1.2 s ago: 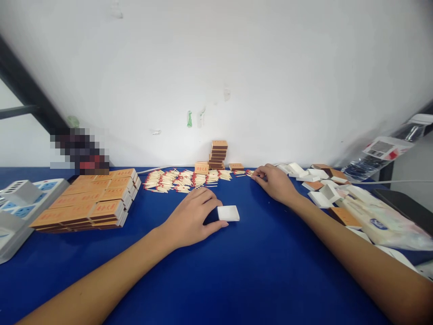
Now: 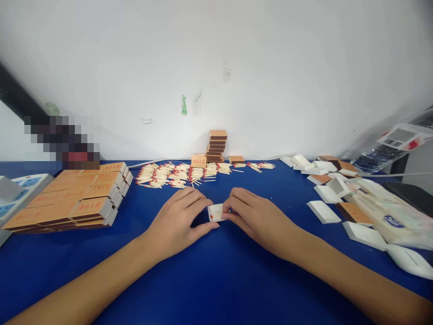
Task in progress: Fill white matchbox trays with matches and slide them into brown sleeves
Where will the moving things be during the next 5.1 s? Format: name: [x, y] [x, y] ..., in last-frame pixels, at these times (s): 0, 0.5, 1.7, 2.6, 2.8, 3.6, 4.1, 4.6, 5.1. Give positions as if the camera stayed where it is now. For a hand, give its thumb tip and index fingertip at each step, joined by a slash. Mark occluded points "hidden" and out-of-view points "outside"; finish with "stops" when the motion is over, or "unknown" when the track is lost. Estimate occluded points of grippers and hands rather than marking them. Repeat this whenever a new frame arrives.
white matchbox tray: [217, 213] [219, 215] [212, 211] [212, 209] [212, 209] [212, 211] [210, 208] [214, 212] [215, 213]
small bunch of red-tipped matches: hidden hidden hidden [255, 168] [255, 169] [255, 171] [216, 202] [214, 213] [215, 215]
left hand: [218, 224]/[215, 208] [217, 226]/[214, 211] [212, 219]/[208, 207] [210, 218]/[207, 205] [210, 217]/[207, 206] [210, 219]/[208, 207] [209, 215]/[205, 205] [212, 220]/[209, 207] [214, 222]/[211, 208]
right hand: [225, 212]/[227, 216] [241, 173]/[241, 172] [240, 173]/[240, 176] [256, 165]/[258, 168] [257, 171]/[258, 173] [257, 170]/[260, 173] [224, 197]/[226, 201] [220, 200]/[224, 202] [228, 176]/[223, 174]

